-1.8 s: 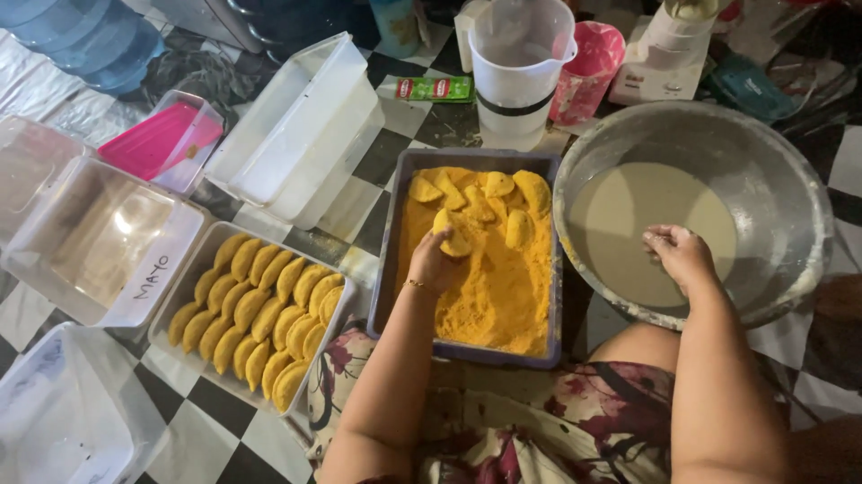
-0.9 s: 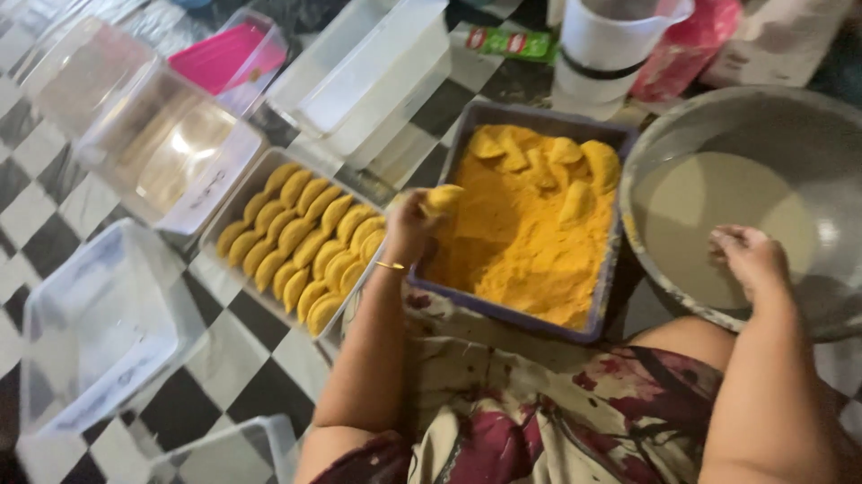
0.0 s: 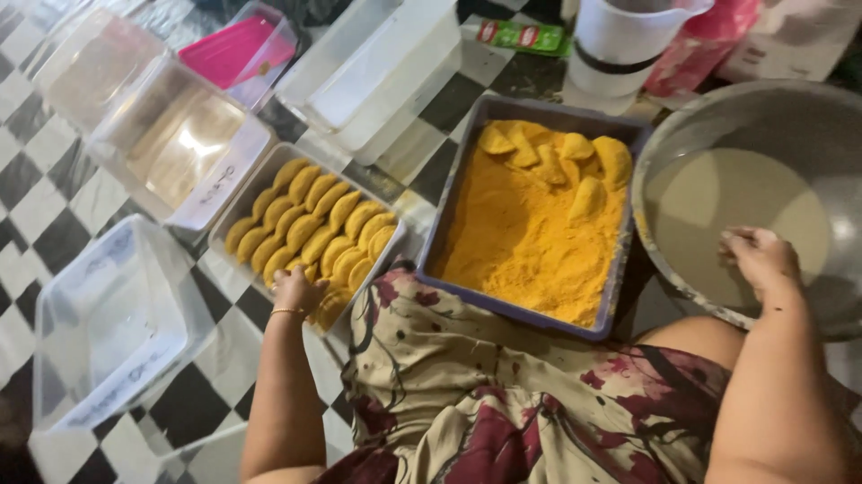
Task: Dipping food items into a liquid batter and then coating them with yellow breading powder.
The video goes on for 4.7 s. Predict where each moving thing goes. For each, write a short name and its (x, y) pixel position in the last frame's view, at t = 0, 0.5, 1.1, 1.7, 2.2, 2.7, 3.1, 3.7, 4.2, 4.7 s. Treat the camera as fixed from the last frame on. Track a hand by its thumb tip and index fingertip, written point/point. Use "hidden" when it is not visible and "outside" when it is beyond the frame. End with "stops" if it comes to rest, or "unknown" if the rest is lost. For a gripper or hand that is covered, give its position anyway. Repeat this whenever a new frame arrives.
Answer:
yellow breaded half-moon pastry: (494, 140) (494, 140) (508, 169) (530, 203) (553, 238) (622, 220) (628, 218) hidden hidden (422, 219)
left hand: (326, 284)/(303, 268) (493, 148)/(485, 154) (517, 184)/(499, 178) (524, 255)/(516, 243) (541, 251)/(547, 228) (605, 237)/(603, 214) (618, 233)/(615, 210) (501, 234)/(493, 229) (497, 265)/(491, 262) (425, 233)/(415, 216)
right hand: (730, 238)/(730, 236) (743, 240)/(739, 238) (735, 239)/(731, 238) (726, 239)/(723, 237) (746, 253)/(746, 248) (695, 232)/(666, 215) (678, 228)/(660, 212) (748, 211)/(739, 195) (740, 217)/(735, 204) (728, 206)/(725, 198)

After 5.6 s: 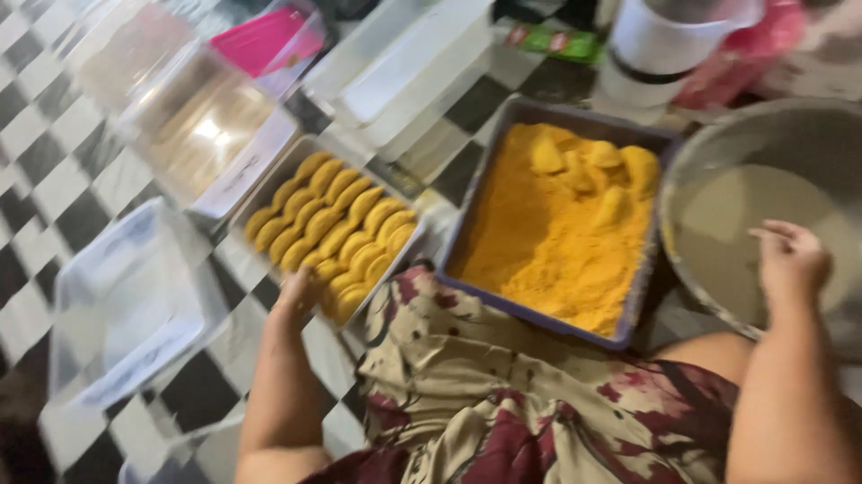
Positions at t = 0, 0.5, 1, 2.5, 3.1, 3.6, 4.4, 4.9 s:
yellow breaded half-moon pastry: (545, 152) (545, 152) (572, 219) (526, 245) (527, 233) (522, 219) (421, 200) (303, 265)
left hand: (316, 288)/(300, 274) (503, 195)/(499, 171) (574, 202)/(559, 212) (515, 219)/(501, 211) (529, 254)/(508, 235) (518, 236)/(507, 222) (420, 221)/(412, 197) (300, 264)/(296, 256)
right hand: (773, 238)/(769, 228) (736, 247)/(735, 239) (734, 245)/(732, 240) (724, 244)/(723, 238) (724, 243)/(724, 240) (724, 245)/(723, 241) (724, 248)/(720, 243) (722, 250)/(720, 249)

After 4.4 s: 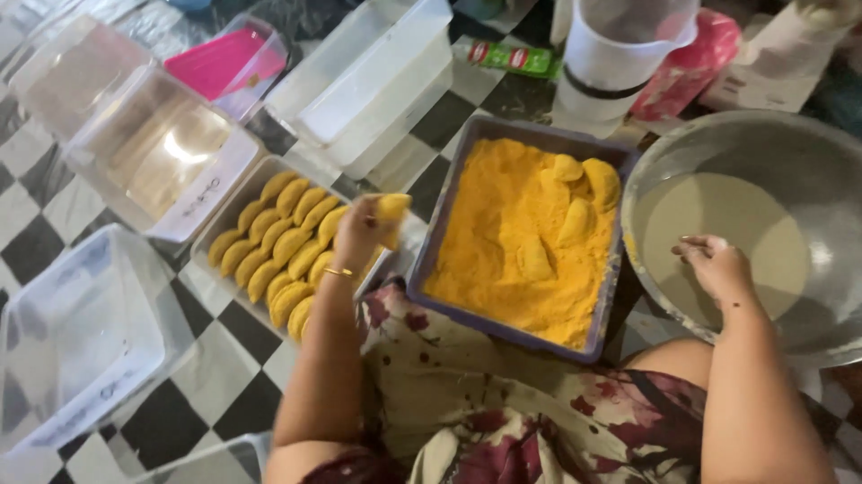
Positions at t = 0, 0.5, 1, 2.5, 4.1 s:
yellow breaded half-moon pastry: (392, 207) (274, 273) hidden (278, 283) (278, 283)
left hand: (392, 228)/(384, 203) (271, 272)/(267, 264) (308, 260)/(286, 243) (531, 275)/(520, 248) (240, 261)/(243, 259)

